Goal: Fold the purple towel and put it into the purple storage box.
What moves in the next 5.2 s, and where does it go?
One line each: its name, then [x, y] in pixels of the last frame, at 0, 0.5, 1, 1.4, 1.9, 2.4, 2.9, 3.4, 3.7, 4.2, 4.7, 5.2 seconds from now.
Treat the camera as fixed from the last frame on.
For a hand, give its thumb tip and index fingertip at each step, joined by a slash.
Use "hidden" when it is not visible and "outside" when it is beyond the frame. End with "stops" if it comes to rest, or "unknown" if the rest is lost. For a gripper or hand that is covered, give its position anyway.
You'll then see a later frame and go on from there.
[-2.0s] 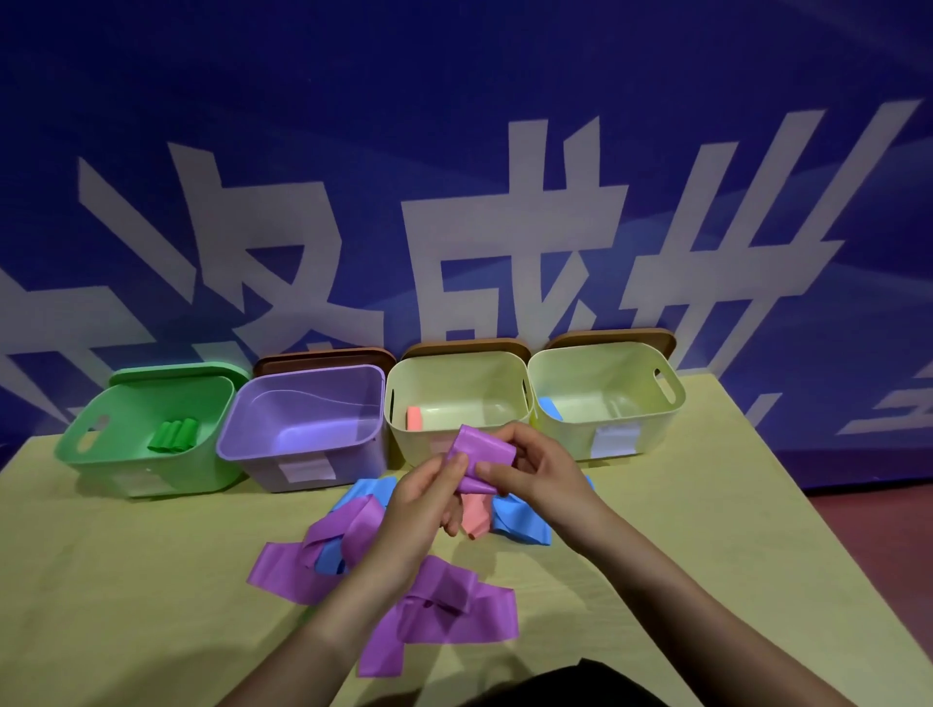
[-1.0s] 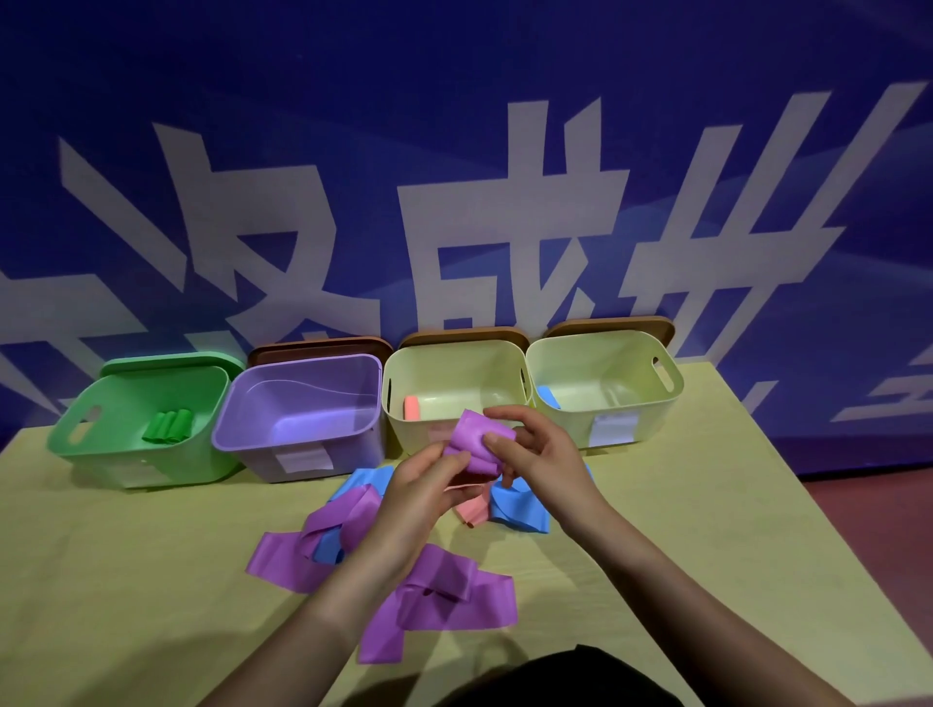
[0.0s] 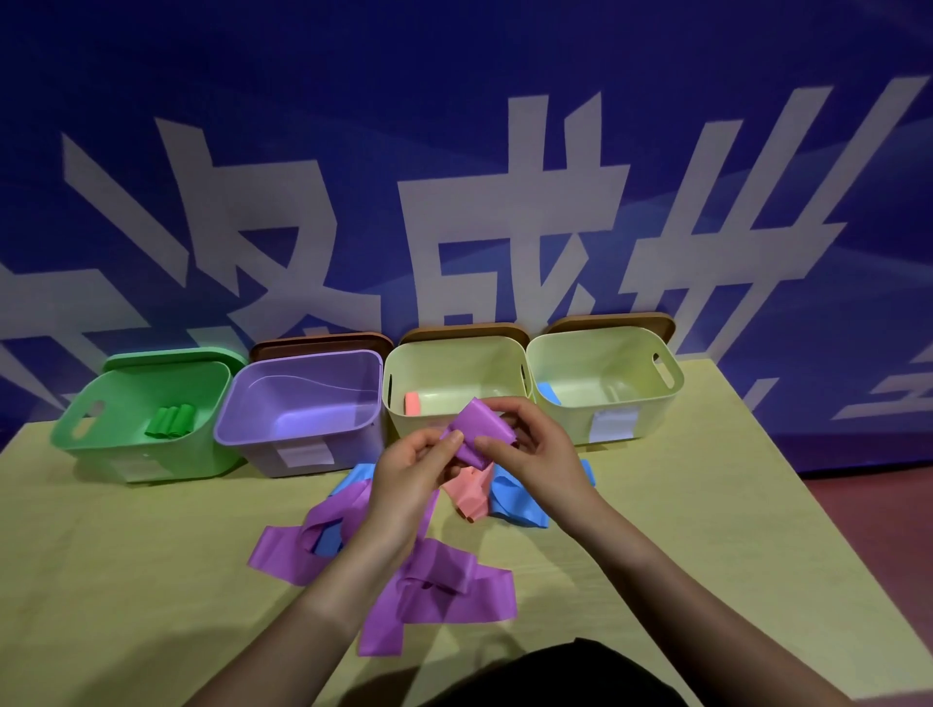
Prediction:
purple towel band: [481, 430] [481, 431] [459, 432] [467, 432] [463, 442] [434, 471] [400, 457] [400, 440] [361, 443] [243, 398] [279, 401] [275, 420]
left hand: [458, 435]/[466, 446] [458, 440]/[464, 440] [452, 421]/[469, 417] [443, 429]/[453, 412] [444, 441]/[445, 414] [419, 455]/[424, 441] [384, 454]/[390, 434] [393, 444]/[398, 436] [363, 445]/[356, 447] [236, 393]/[243, 385] [217, 401]/[220, 397] [216, 395]/[224, 387]
right hand: [472, 440]/[479, 405] [481, 440]/[475, 418] [490, 446]/[465, 422] [475, 417]/[478, 380] [463, 435]/[464, 432] [437, 465]/[435, 466] [410, 472]/[410, 457] [407, 438]/[408, 431] [368, 434]/[368, 435] [254, 393]/[248, 396] [294, 399]/[289, 396] [286, 417]/[282, 420]

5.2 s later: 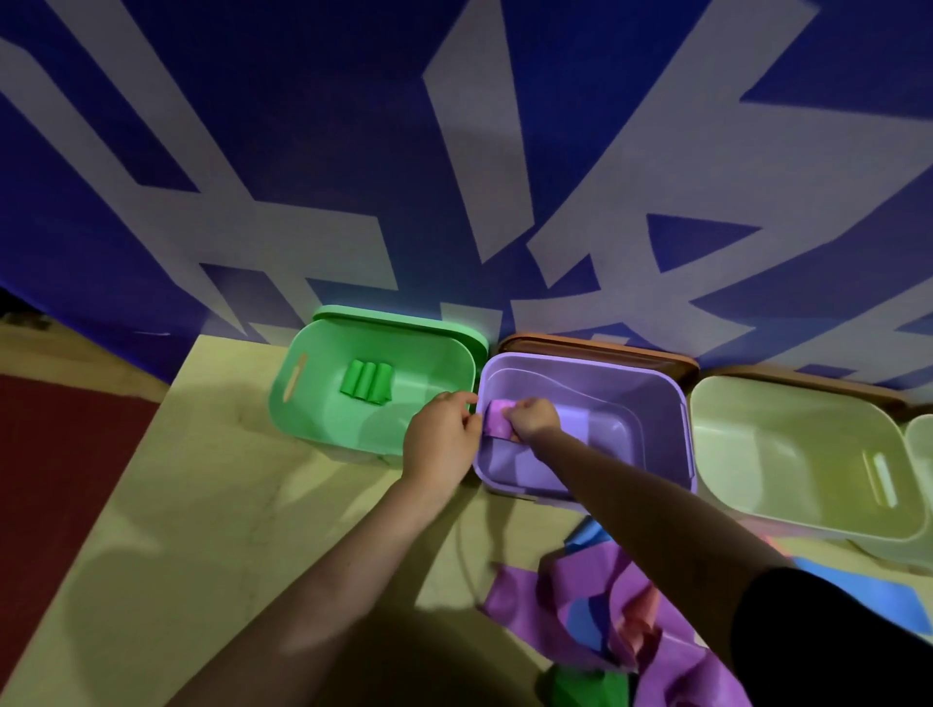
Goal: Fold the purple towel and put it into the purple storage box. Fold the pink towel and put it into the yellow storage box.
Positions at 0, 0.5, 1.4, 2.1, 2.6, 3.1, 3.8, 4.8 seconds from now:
pink towel band: [745, 575] [745, 575] [745, 575] [745, 575] [745, 575] [744, 579] [770, 577] outside
left hand: [475, 407]/[474, 390] [475, 408]/[473, 390] [490, 402]/[484, 387] [647, 535]/[642, 511] [712, 623]/[731, 643] [716, 585]/[722, 595] [782, 583]/[810, 603] outside
right hand: [507, 413]/[511, 423] [504, 409]/[513, 433] [532, 403]/[536, 415] [758, 571]/[743, 588] [806, 633]/[799, 615] [807, 605]/[783, 590] [820, 582]/[815, 585] outside

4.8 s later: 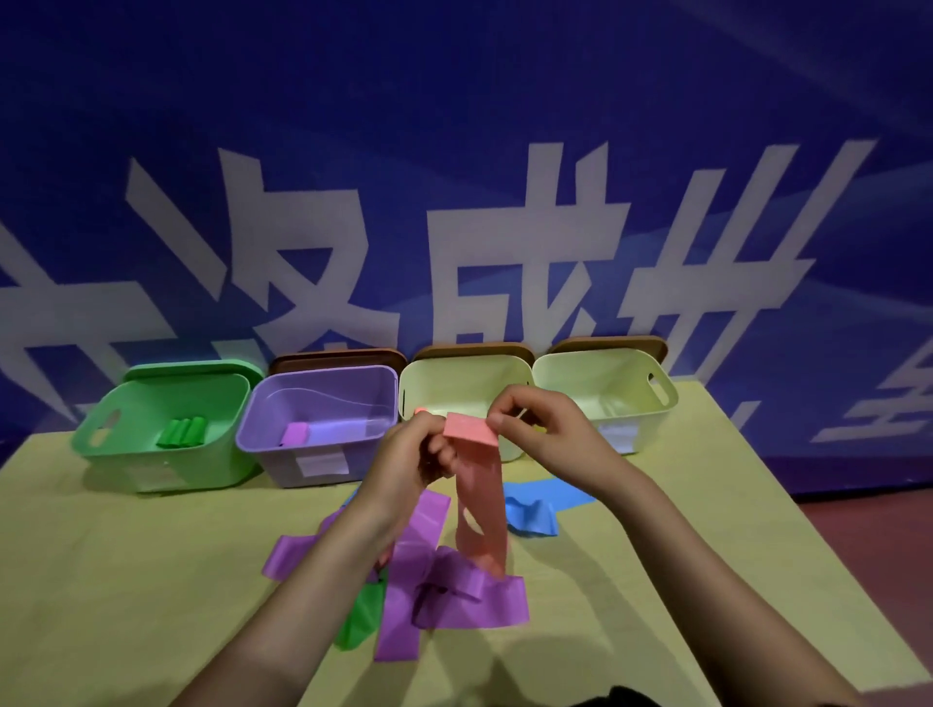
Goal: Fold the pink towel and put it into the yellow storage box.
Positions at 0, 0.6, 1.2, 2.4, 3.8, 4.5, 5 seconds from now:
pink towel band: [478, 488] [461, 440] [483, 447] [533, 490] [479, 451] [480, 443] [487, 430]
left hand: [442, 419]/[432, 446] [438, 373]/[445, 393] [465, 403]/[467, 404] [522, 392]/[547, 408] [395, 332]/[413, 335] [497, 370]/[502, 369] [482, 375]/[490, 366]
right hand: [489, 417]/[491, 431] [479, 385]/[481, 396] [504, 405]/[507, 415] [553, 394]/[555, 424] [577, 401]/[583, 416] [510, 384]/[493, 374] [499, 382]/[498, 388]

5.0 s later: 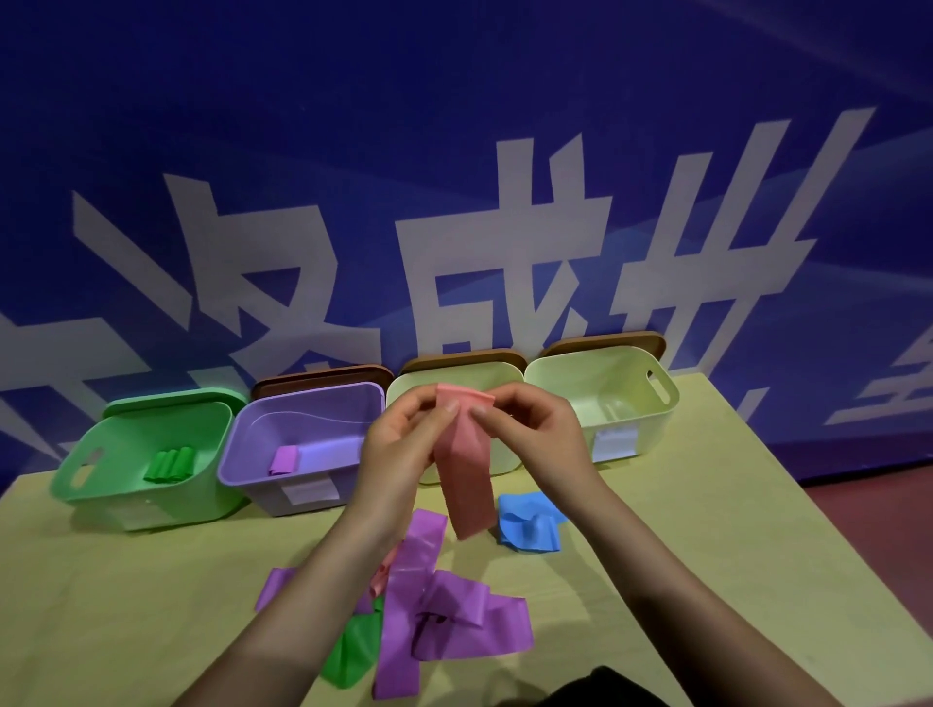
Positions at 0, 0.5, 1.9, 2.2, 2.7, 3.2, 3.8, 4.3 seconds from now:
pink towel band: [465, 461] [491, 456] [410, 428] [439, 421] [458, 436] [483, 492] [495, 488] [491, 501]
left hand: [454, 402]/[463, 392] [455, 379]/[466, 379] [293, 356]/[302, 340] [331, 345]/[345, 329] [429, 363]/[444, 359] [468, 413]/[487, 418] [472, 431]/[495, 428] [459, 412]/[500, 419]
right hand: [474, 408]/[474, 414] [477, 373]/[477, 383] [516, 489]/[516, 503] [537, 489]/[531, 500] [534, 490]/[532, 477] [490, 446]/[497, 450] [510, 427]/[497, 411] [517, 420]/[495, 416]

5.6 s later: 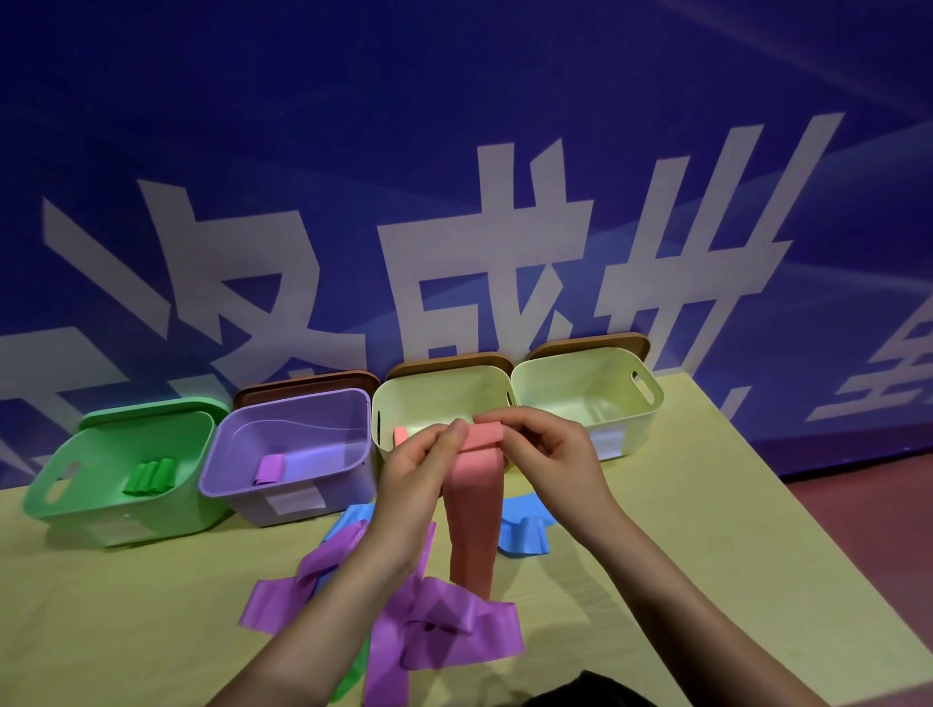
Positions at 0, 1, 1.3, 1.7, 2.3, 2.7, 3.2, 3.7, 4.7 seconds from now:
pink towel band: [474, 503] [479, 509] [482, 494] [479, 501] [469, 528] [472, 503] [466, 509] [459, 509] [465, 519]
left hand: [465, 421]/[487, 425] [468, 428]/[487, 427] [467, 416]/[476, 437] [468, 427]/[476, 440] [459, 422]/[484, 426] [466, 430]/[485, 431] [474, 427]/[471, 456] [463, 416]/[490, 438] [470, 411]/[490, 432]
right hand: [498, 428]/[475, 420] [481, 426]/[471, 420] [489, 419]/[473, 424] [480, 426]/[473, 428] [483, 427]/[471, 418] [488, 429]/[469, 421] [485, 430]/[479, 436] [483, 431]/[475, 423] [474, 425]/[462, 423]

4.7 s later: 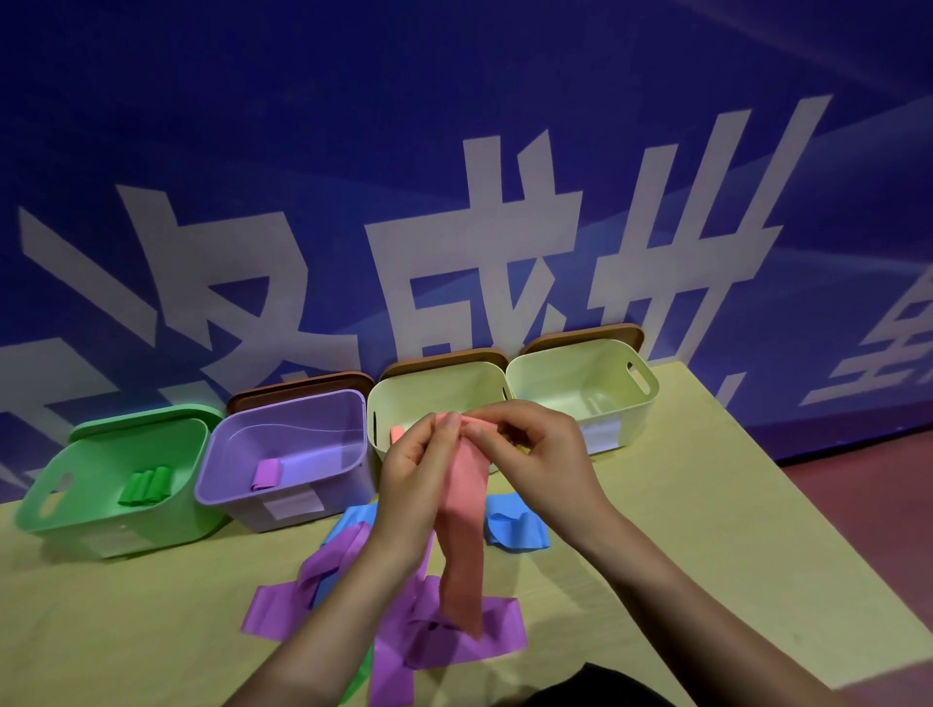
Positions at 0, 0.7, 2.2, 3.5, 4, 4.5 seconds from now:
pink towel band: [462, 519] [463, 515] [484, 514] [501, 447] [515, 447] [506, 493]
left hand: [463, 410]/[485, 430] [461, 415]/[487, 422] [466, 428]/[491, 438] [524, 471]/[511, 463] [498, 488]/[507, 492] [474, 517]/[466, 565]
right hand: [468, 424]/[456, 422] [485, 414]/[475, 403] [483, 428]/[472, 414] [544, 340]/[528, 340] [561, 341]/[546, 342] [568, 378]/[556, 379]

